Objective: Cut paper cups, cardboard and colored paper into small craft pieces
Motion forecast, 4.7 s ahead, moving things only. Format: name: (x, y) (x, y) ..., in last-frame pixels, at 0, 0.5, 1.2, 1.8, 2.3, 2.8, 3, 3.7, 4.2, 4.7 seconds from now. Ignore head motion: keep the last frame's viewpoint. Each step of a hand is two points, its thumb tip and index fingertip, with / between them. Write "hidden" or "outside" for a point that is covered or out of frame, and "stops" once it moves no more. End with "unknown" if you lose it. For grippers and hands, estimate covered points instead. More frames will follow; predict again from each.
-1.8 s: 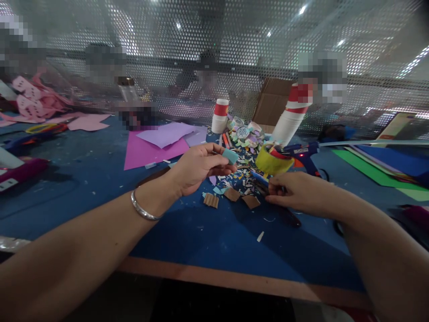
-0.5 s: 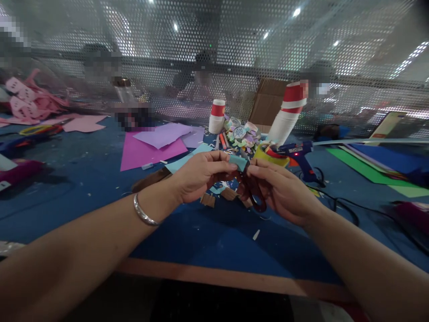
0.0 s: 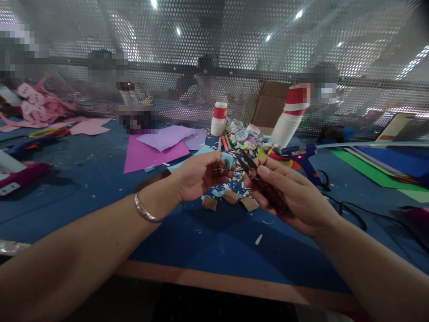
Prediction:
small light blue paper piece: (228, 160) (226, 158) (227, 159) (234, 165) (237, 168) (239, 173) (233, 162) (229, 159) (233, 164) (236, 171)
left hand: (227, 161)/(227, 162) (225, 162)/(225, 160) (227, 163)/(227, 161) (237, 171)/(232, 168) (243, 175)/(234, 170) (242, 179)/(235, 174) (234, 168)/(228, 166) (227, 164)/(226, 162) (232, 168)/(230, 166) (236, 176)/(235, 173)
right hand: (254, 166)/(255, 174) (252, 169)/(250, 173) (252, 170)/(250, 172) (249, 169)/(256, 186) (249, 171)/(254, 190) (248, 171)/(252, 190) (253, 169)/(254, 187) (252, 170)/(262, 189) (251, 170)/(260, 189) (246, 172)/(254, 190)

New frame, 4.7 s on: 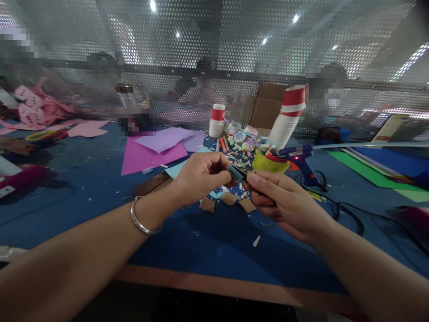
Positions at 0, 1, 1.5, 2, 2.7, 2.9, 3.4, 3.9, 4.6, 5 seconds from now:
small light blue paper piece: (234, 173) (232, 171) (235, 174) (241, 179) (238, 176) (239, 175) (240, 177) (238, 177) stops
dark-handled scissors: (247, 178) (259, 174) (260, 179) (263, 177) stops
left hand: (234, 178)/(233, 175) (233, 174)/(229, 172) (237, 179)/(234, 171) (238, 174)/(236, 171) (237, 177)/(239, 165) (238, 178)/(241, 165) (238, 172)/(239, 165) (237, 170)/(237, 166) (241, 168)/(236, 167) (233, 170)/(235, 167)
right hand: (243, 173)/(252, 192) (250, 167)/(253, 182) (238, 185)/(240, 182) (245, 180)/(245, 182) (244, 181)/(245, 182) (245, 179)/(246, 182) (245, 179)/(246, 183) (245, 180)/(246, 184) (245, 180)/(247, 182) (247, 178)/(245, 180)

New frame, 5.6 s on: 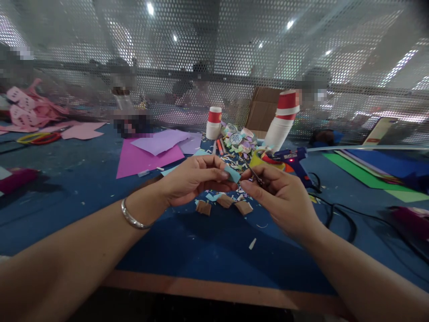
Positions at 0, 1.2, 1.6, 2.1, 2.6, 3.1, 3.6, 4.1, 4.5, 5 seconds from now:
small light blue paper piece: (233, 174) (236, 183) (236, 186) (234, 177) (223, 162) (222, 160) (228, 167) (231, 170) stops
dark-handled scissors: (258, 178) (256, 180) (257, 179) (258, 175) (250, 176) (247, 179) (247, 178) (246, 181) stops
left hand: (232, 177)/(224, 172) (235, 189)/(231, 184) (240, 193)/(233, 187) (234, 179)/(227, 176) (217, 161)/(215, 162) (215, 162)/(215, 161) (225, 169)/(219, 168) (231, 174)/(220, 172) stops
right hand: (241, 183)/(241, 181) (242, 185)/(243, 187) (239, 185)/(242, 187) (242, 178)/(244, 185) (248, 167)/(244, 189) (242, 171)/(239, 193) (244, 170)/(241, 195) (244, 169)/(244, 196) (242, 172)/(245, 197) (243, 173)/(247, 199)

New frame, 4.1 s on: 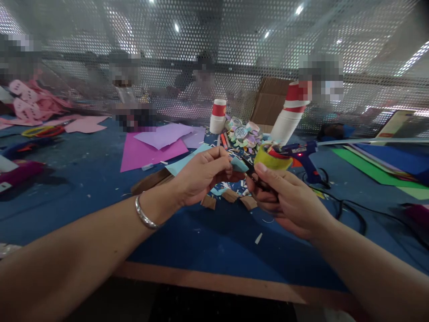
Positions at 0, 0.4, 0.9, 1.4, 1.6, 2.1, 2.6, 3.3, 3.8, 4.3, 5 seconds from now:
small light blue paper piece: (238, 164) (238, 164) (238, 164) (239, 164) (239, 164) (241, 166) (241, 168) (236, 166) (241, 175) (239, 180) (240, 174)
dark-handled scissors: (254, 174) (254, 175) (254, 176) (254, 175) (253, 175) (253, 176) (253, 176) (262, 162) (263, 174) stops
left hand: (237, 167)/(226, 165) (236, 168)/(224, 165) (236, 168)/(224, 164) (237, 167)/(224, 164) (236, 168)/(226, 164) (237, 170)/(228, 166) (236, 170)/(230, 166) (236, 168)/(225, 169) (241, 179)/(238, 173) (238, 184)/(230, 178) (239, 179)/(229, 174)
right hand: (253, 162)/(251, 190) (250, 165)/(252, 191) (252, 166)/(254, 193) (252, 165)/(256, 193) (252, 163)/(256, 193) (249, 164)/(255, 192) (247, 167)/(256, 192) (258, 158)/(257, 178) (240, 179)/(246, 181) (239, 182)/(244, 184) (247, 179)/(249, 180)

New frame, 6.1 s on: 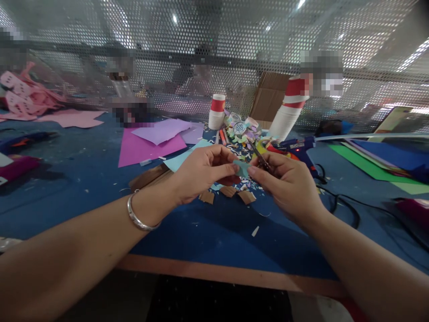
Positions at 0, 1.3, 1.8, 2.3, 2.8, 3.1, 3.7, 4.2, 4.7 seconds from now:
small light blue paper piece: (241, 169) (231, 158) (229, 158) (230, 160) (231, 162) (233, 164) stops
dark-handled scissors: (262, 162) (249, 161) (245, 164) (246, 165) (246, 166) stops
left hand: (243, 170)/(236, 166) (233, 165)/(235, 154) (226, 162)/(234, 153) (227, 164)/(235, 156) (228, 167)/(238, 159) (228, 168)/(238, 160) (230, 170)/(240, 162) stops
right hand: (245, 169)/(249, 171) (252, 157)/(248, 172) (241, 169)/(245, 181) (243, 169)/(249, 185) (242, 170)/(252, 188) (240, 174)/(252, 189) (241, 174)/(252, 191) (241, 172)/(252, 191) (241, 171)/(246, 189)

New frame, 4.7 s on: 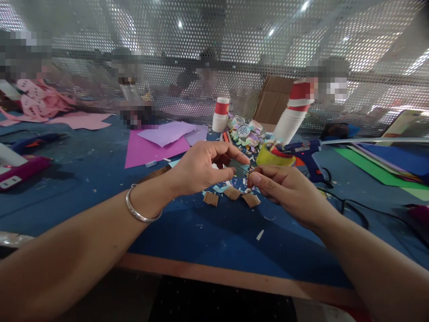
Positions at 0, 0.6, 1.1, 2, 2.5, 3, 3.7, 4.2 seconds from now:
right hand: (247, 173)/(251, 192) (251, 168)/(255, 191) (250, 170)/(257, 192) (249, 172)/(262, 195) (247, 172)/(260, 194) (247, 173)/(259, 195) (246, 176)/(264, 197) (246, 174)/(264, 195)

